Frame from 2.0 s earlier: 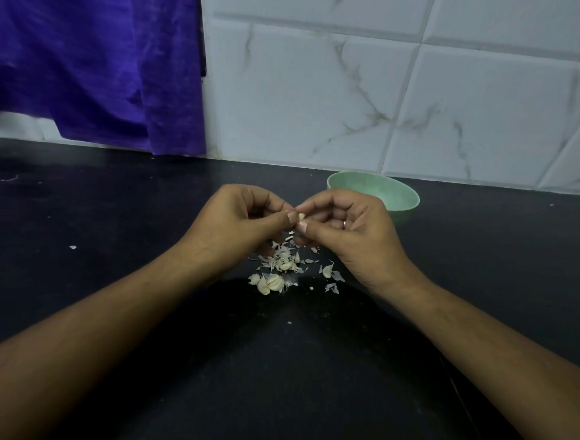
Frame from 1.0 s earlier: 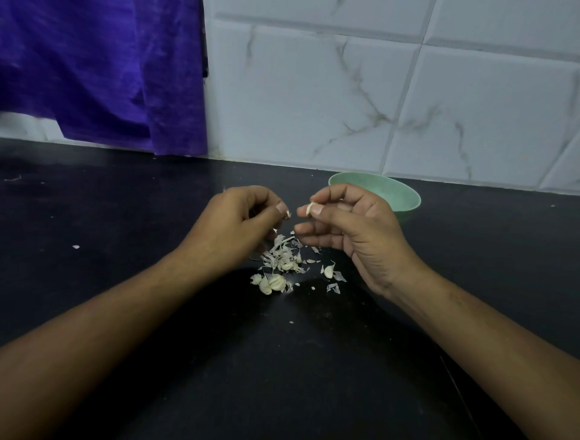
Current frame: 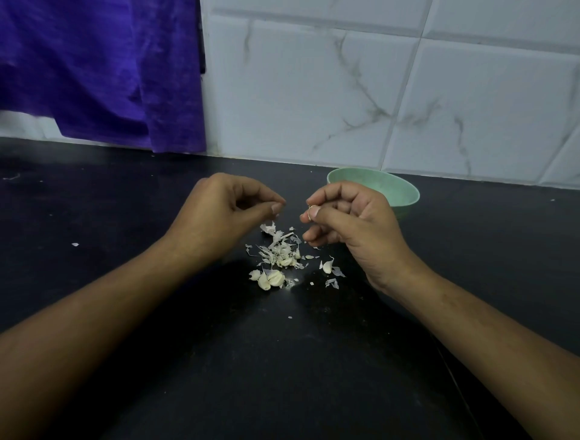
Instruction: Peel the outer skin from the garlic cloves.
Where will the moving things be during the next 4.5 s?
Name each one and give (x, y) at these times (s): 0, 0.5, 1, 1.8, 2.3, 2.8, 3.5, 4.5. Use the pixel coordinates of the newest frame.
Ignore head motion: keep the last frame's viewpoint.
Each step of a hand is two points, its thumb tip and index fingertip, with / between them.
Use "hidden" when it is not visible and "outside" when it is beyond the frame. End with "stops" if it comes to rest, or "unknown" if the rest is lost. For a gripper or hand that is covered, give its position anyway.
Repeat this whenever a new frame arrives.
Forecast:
small garlic clove: (313, 211) (309, 216) (310, 210) (300, 212) (298, 216) (300, 210) (309, 207) (372, 171)
left hand: (278, 207)/(282, 202) (275, 196)/(285, 197) (279, 220)/(272, 212) (298, 217)/(294, 214) (294, 218)/(290, 220) (295, 212)/(294, 217) (276, 202)/(279, 218) (289, 225)/(276, 220)
right hand: (313, 213)/(311, 206) (310, 216)/(308, 209) (306, 219)/(309, 206) (303, 222)/(306, 211) (301, 220)/(299, 214) (301, 221)/(298, 210) (313, 214)/(303, 205) (377, 172)/(379, 169)

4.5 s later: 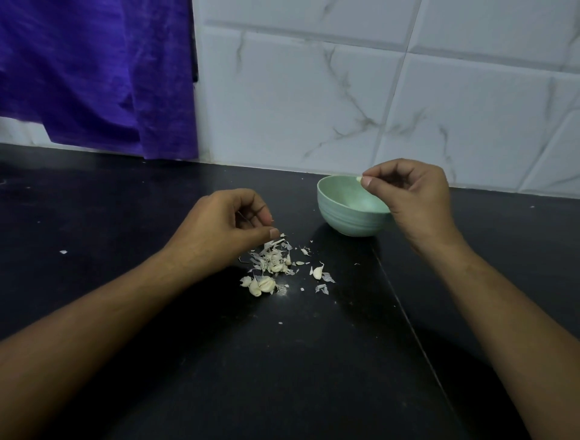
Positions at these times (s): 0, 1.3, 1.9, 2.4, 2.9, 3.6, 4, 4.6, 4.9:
garlic clove with a thin stem: (255, 289) (252, 289) (291, 224) (294, 217) (294, 218) (288, 221) (286, 215) (292, 219) (289, 223)
left hand: (280, 232)/(267, 227) (268, 205)/(269, 225) (285, 217)/(288, 236) (283, 229)/(283, 224) (281, 217)/(283, 219) (279, 226)/(279, 231) (277, 220)/(278, 227) (286, 216)/(284, 226) (279, 224)/(281, 231)
right hand: (365, 180)/(366, 177) (257, 292)/(248, 283) (300, 221)/(295, 223) (295, 226)/(292, 214) (299, 223)/(293, 211) (294, 226)/(293, 221) (295, 220)/(289, 214) (294, 227)/(292, 211) (290, 232)/(288, 215)

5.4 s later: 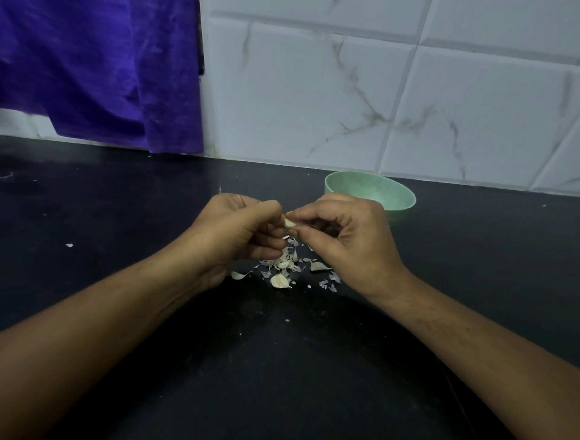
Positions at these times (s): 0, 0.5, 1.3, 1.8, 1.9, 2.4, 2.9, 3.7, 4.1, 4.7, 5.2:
garlic clove with a thin stem: (289, 223) (299, 211) (297, 211) (292, 221) (291, 219) (298, 199) (296, 210) (297, 215) (293, 217) (298, 210) (293, 217)
left hand: (279, 222)/(284, 232) (294, 212)/(296, 217) (291, 212)/(292, 219) (285, 224)/(287, 231) (284, 223)/(285, 229) (284, 216)/(285, 226) (289, 208)/(282, 216) (289, 213)/(289, 222) (285, 217)/(285, 227) (289, 211)/(289, 221) (293, 217)/(292, 225)
right hand: (292, 227)/(290, 216) (303, 217)/(299, 204) (303, 217)/(300, 203) (298, 226)/(293, 213) (298, 224)/(293, 211) (302, 208)/(296, 198) (301, 218)/(299, 209) (303, 220)/(295, 206) (299, 223)/(293, 210) (301, 215)/(299, 204) (294, 222)/(292, 210)

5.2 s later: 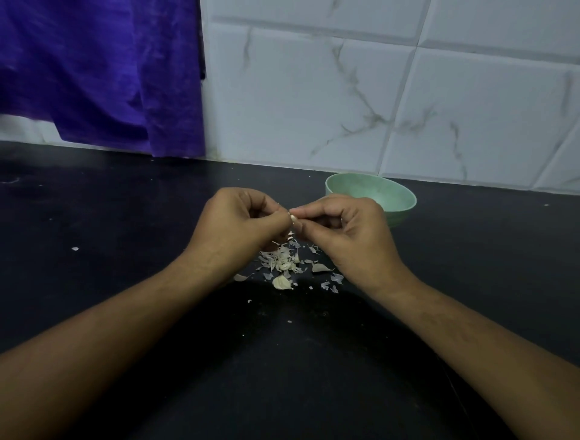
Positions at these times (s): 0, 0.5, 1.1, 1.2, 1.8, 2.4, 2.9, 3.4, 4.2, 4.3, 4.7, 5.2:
garlic clove with a thin stem: (294, 220) (294, 208) (292, 213) (290, 212) (300, 211) (298, 216) (302, 216) (298, 220) (301, 216) stops
left hand: (294, 220)/(293, 227) (287, 209)/(289, 217) (284, 219)/(282, 229) (280, 217)/(277, 227) (281, 207)/(282, 215) (294, 211)/(292, 217) (289, 209)/(279, 226) (296, 224)/(296, 219) (292, 219)/(293, 224) (292, 214)/(292, 221) (290, 213)/(290, 219) (284, 204)/(278, 224)
right hand: (295, 224)/(293, 213) (301, 212)/(299, 203) (294, 221)/(294, 208) (294, 220)/(291, 208) (303, 216)/(299, 205) (303, 222)/(300, 215) (307, 220)/(307, 213) (305, 222)/(308, 218) (308, 218)/(299, 209) (308, 217)/(297, 206) (302, 222)/(296, 214) (308, 220)/(305, 212)

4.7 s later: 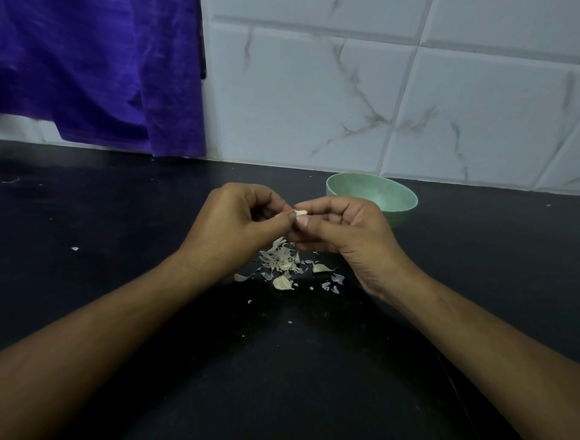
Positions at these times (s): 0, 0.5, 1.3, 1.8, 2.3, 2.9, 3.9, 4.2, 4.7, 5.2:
garlic clove with a thin stem: (300, 213) (302, 214) (300, 218) (301, 226) (301, 225) (303, 215) (297, 218) (303, 218) (301, 219) (296, 220)
left hand: (291, 213)/(291, 219) (285, 204)/(278, 224) (302, 224)/(292, 227) (301, 225)/(295, 230) (301, 224)/(293, 231) (299, 217)/(294, 221) (290, 220)/(287, 228) (286, 215)/(288, 223) (296, 215)/(294, 220) (294, 217)/(294, 224)

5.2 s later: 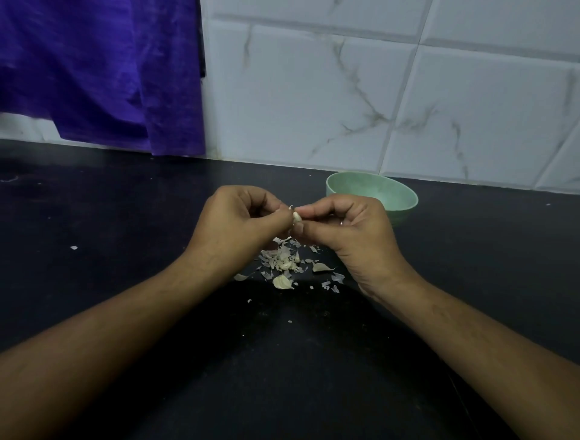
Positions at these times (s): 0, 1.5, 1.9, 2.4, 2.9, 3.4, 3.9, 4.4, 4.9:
garlic clove with a thin stem: (296, 219) (301, 210) (301, 213) (299, 212) (302, 208) (302, 211) stops
left hand: (294, 216)/(293, 223) (292, 212)/(284, 215) (294, 213)/(294, 222) (292, 211)/(294, 220) (292, 207)/(296, 215) (297, 213)/(296, 213) (295, 211)/(293, 213) (298, 220)/(296, 211) (297, 218)/(301, 205)
right hand: (296, 230)/(299, 216) (301, 223)/(304, 210) (297, 224)/(303, 214) (298, 225)/(303, 212) (305, 218)/(301, 202) (304, 226)/(301, 207) (303, 226)/(298, 208) (308, 217)/(305, 205) (305, 226)/(303, 212)

